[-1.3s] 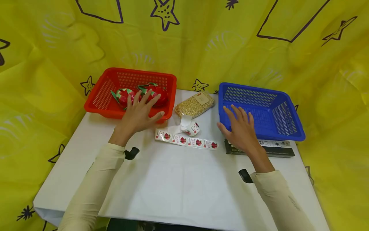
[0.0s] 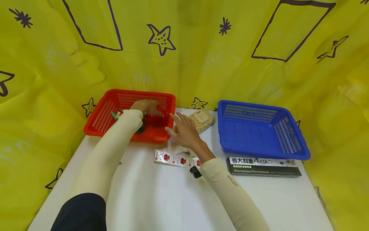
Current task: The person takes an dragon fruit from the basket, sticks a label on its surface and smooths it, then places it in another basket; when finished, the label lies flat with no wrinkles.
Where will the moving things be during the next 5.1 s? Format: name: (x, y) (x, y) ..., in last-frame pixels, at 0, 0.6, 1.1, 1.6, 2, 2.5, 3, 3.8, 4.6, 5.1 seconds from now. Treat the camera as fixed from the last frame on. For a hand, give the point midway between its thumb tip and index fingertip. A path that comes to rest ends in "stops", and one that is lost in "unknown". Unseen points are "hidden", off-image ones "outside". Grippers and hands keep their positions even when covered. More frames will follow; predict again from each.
red dragon fruit: (157, 117) (156, 118) (155, 117) (156, 117) (155, 108) (155, 101) (163, 142) (171, 167) (170, 163) (176, 163)
left hand: (163, 110) (167, 114) (166, 114) (166, 117) (167, 109) (164, 99) (171, 139) (180, 173) (178, 163) (181, 164)
right hand: (171, 121) (169, 123) (169, 123) (169, 123) (170, 123) (171, 125) (185, 130) (208, 157) stops

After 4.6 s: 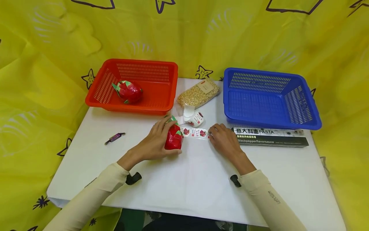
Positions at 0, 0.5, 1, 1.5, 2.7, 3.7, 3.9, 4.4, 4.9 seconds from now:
red dragon fruit: (173, 137) (179, 138) stops
white fruit label sticker: hidden hidden hidden hidden (200, 134) (181, 139) stops
strip of fruit labels: (186, 132) (186, 132) (194, 130) (196, 133) stops
left hand: (181, 137) (184, 139) (186, 138) (186, 138) (186, 138) (185, 136) (186, 133) (184, 127) (184, 133)
right hand: (213, 134) (213, 133) (215, 133) (220, 137) (204, 133) (185, 132) (189, 132) (190, 140) (190, 143)

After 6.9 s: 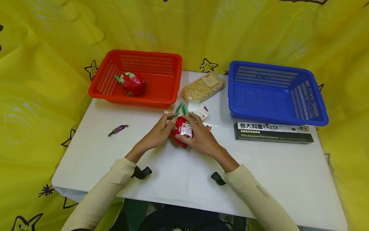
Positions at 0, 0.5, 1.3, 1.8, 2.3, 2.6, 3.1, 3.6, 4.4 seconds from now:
red dragon fruit: (181, 131) (180, 130) (201, 114) (244, 96) (254, 89) (250, 91) (247, 94) (247, 98) (252, 100)
white fruit label sticker: (186, 131) (183, 131) (207, 119) (253, 95) (261, 86) (253, 87) hidden hidden (262, 104)
left hand: (179, 118) (177, 120) (194, 106) (215, 101) (236, 92) (236, 94) (236, 94) (236, 95) (229, 94)
right hand: (182, 126) (178, 127) (199, 113) (244, 90) (253, 84) (247, 87) (242, 93) (242, 95) (245, 87)

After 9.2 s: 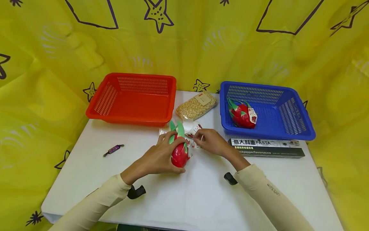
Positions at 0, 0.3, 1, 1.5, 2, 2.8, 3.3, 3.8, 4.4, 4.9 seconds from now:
red dragon fruit: (179, 152) (180, 151) (181, 147) (180, 143) (180, 144) stops
white fruit label sticker: (195, 144) (196, 143) hidden hidden (198, 133) (185, 144) stops
left hand: (188, 157) (190, 156) (189, 149) (188, 146) (186, 146) (185, 141) (183, 135) (184, 136) (184, 136) (183, 138)
right hand: (197, 140) (197, 142) (197, 141) (198, 143) (199, 135) (184, 139) (187, 142) (189, 151) (190, 152) (188, 146)

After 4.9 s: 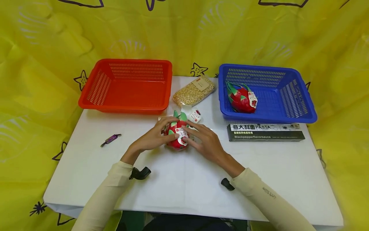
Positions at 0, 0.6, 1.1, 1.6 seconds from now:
left hand: (181, 127) (173, 124) (173, 128) (173, 128)
right hand: (186, 135) (177, 126) stops

